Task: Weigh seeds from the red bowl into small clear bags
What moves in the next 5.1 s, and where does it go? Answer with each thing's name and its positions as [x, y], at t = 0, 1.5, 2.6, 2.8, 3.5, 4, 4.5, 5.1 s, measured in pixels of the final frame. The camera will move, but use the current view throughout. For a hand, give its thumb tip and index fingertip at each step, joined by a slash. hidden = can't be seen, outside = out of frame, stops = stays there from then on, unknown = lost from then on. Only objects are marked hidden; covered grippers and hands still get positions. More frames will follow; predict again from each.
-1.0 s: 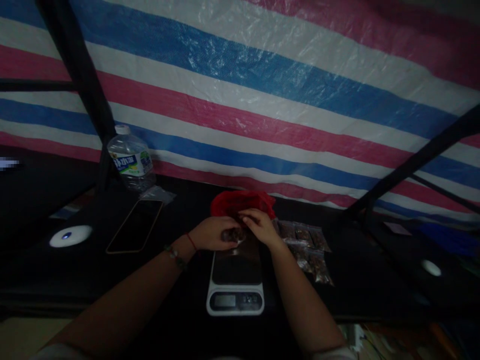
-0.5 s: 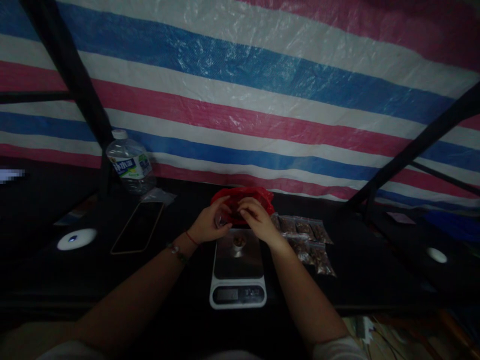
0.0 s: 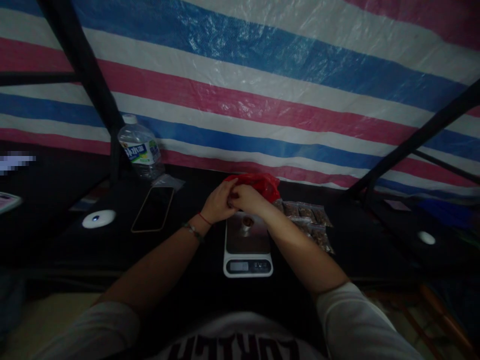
small clear plastic cup: [247, 223] [250, 194] [254, 220] stops
small clear zip bag: hidden [236, 199] [221, 197] [227, 197] [245, 190] [248, 197] stops
left hand: [237, 204]/[238, 180] [242, 206]/[242, 195] [221, 185]/[230, 181] [226, 188]/[240, 186] [244, 197]/[245, 192] [242, 194]/[242, 193] stops
right hand: [232, 200]/[230, 204] [248, 202]/[247, 184] [254, 228]/[251, 212] [257, 204]/[253, 188] [252, 190]/[252, 180] [253, 194]/[252, 194] [254, 193]/[254, 194] [250, 197]/[250, 197]

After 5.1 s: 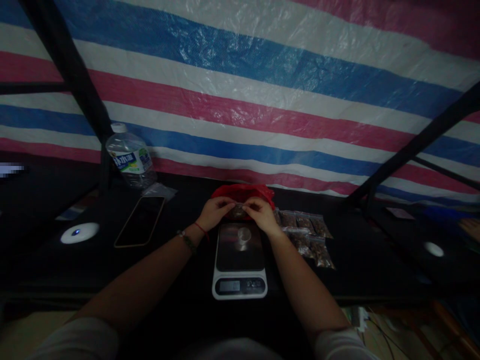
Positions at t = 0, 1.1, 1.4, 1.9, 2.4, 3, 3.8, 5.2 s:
small clear zip bag: [239, 210] [240, 211] [241, 210] [263, 197] [347, 242] [334, 248] stops
left hand: [235, 205]/[235, 205] [239, 206]/[240, 206] [238, 206]/[239, 206] [232, 202]/[234, 200] [231, 203]/[233, 203] [233, 205]/[233, 206] [221, 198]/[224, 189] [228, 211]/[232, 210]
right hand: [244, 207]/[244, 207] [243, 207]/[242, 208] [243, 207]/[244, 208] [278, 191]/[276, 191] [347, 235]/[347, 234] [322, 245]/[324, 233] [260, 198]/[256, 189] [249, 215]/[241, 210]

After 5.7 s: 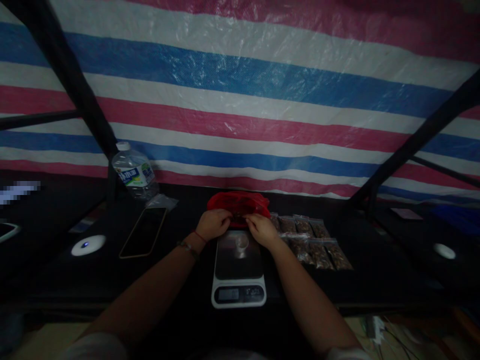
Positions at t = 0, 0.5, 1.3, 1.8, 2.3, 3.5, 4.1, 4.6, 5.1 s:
small clear zip bag: [274, 222] [274, 222] [275, 221] [269, 206] [232, 212] [235, 212] [245, 204] [243, 209] [241, 211]
left hand: [228, 220]/[231, 218] [229, 219]/[233, 218] [229, 219]/[233, 218] [226, 212]/[230, 212] [227, 210]/[229, 216] [229, 213]/[230, 219] [224, 205]/[225, 199] [228, 220]/[233, 220] [229, 221]/[235, 221]
right hand: [247, 221]/[241, 218] [248, 221]/[242, 219] [264, 222]/[271, 215] [263, 213]/[268, 199] [244, 215]/[232, 206] [248, 212]/[243, 207] [252, 207]/[255, 197] [252, 207]/[248, 204] [244, 216]/[243, 208]

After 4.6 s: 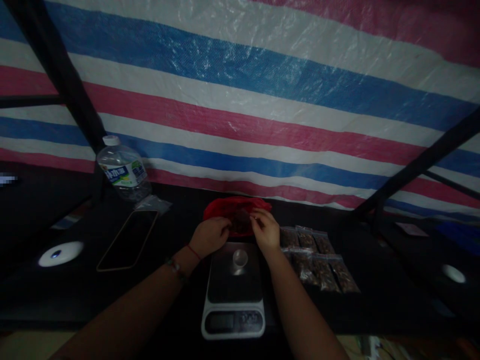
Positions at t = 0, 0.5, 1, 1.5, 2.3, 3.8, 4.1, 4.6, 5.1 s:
small clear zip bag: [243, 218] [239, 220] [237, 217] [236, 217] [236, 223] [277, 237] [273, 233] stops
small clear zip bag: [282, 271] [282, 271] [282, 271] [282, 271] [282, 271] [282, 271] [282, 266] [267, 230] [232, 220]
left hand: [226, 229]/[231, 229] [227, 230]/[233, 230] [227, 235]/[232, 236] [224, 237]/[236, 239] [225, 216]/[228, 217] [230, 229]/[234, 228] [230, 229]/[234, 229] [225, 224]/[232, 224] [227, 217]/[225, 222]
right hand: [253, 217]/[249, 214] [244, 226]/[243, 217] [252, 216]/[249, 215] [252, 213]/[247, 211] [258, 221]/[259, 215] [289, 239]/[290, 234] [279, 275]/[281, 258] [278, 248]/[270, 230] [249, 225]/[237, 216]

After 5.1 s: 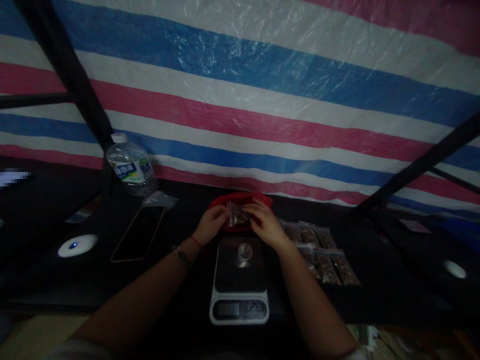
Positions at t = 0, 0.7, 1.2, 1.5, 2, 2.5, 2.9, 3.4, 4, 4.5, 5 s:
small clear zip bag: [238, 215] [240, 218] [244, 219] [243, 217] [245, 209] [238, 208] [241, 206] [243, 205] [240, 212] [247, 216] [249, 217]
left hand: [232, 213]/[231, 217] [240, 222]/[241, 227] [235, 223]/[235, 229] [234, 220]/[235, 226] [228, 213]/[228, 216] [217, 213]/[225, 197] [221, 211]/[225, 197] [224, 212]/[225, 198] [224, 213]/[227, 205] [236, 223]/[241, 209] [236, 224]/[240, 205]
right hand: [253, 220]/[242, 211] [245, 223]/[242, 226] [255, 217]/[254, 220] [254, 216]/[251, 206] [253, 212]/[255, 206] [246, 202]/[242, 201] [247, 201]/[243, 200] [253, 201]/[251, 200] [252, 215]/[253, 207] [256, 215]/[254, 216] [259, 216]/[258, 213]

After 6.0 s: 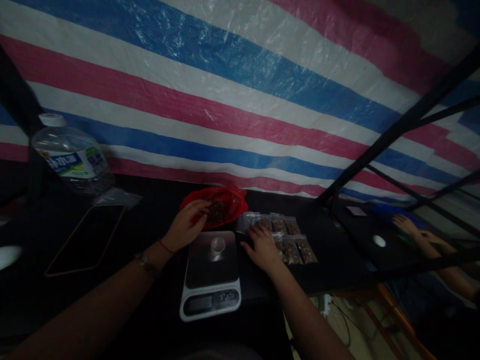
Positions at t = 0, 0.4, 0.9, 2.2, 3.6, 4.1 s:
small clear zip bag: [265, 222] [264, 221] [262, 220] [206, 207] [221, 198] [207, 200]
left hand: [205, 216]/[211, 205] [204, 216]/[211, 210] [207, 222]/[215, 220] [210, 216]/[212, 219] [192, 202]/[194, 203] [186, 208]/[196, 194]
right hand: [246, 240]/[247, 228] [254, 225]/[251, 220] [262, 220]/[266, 215] [214, 217]/[208, 216] [232, 204]/[235, 198] [221, 200]/[217, 197]

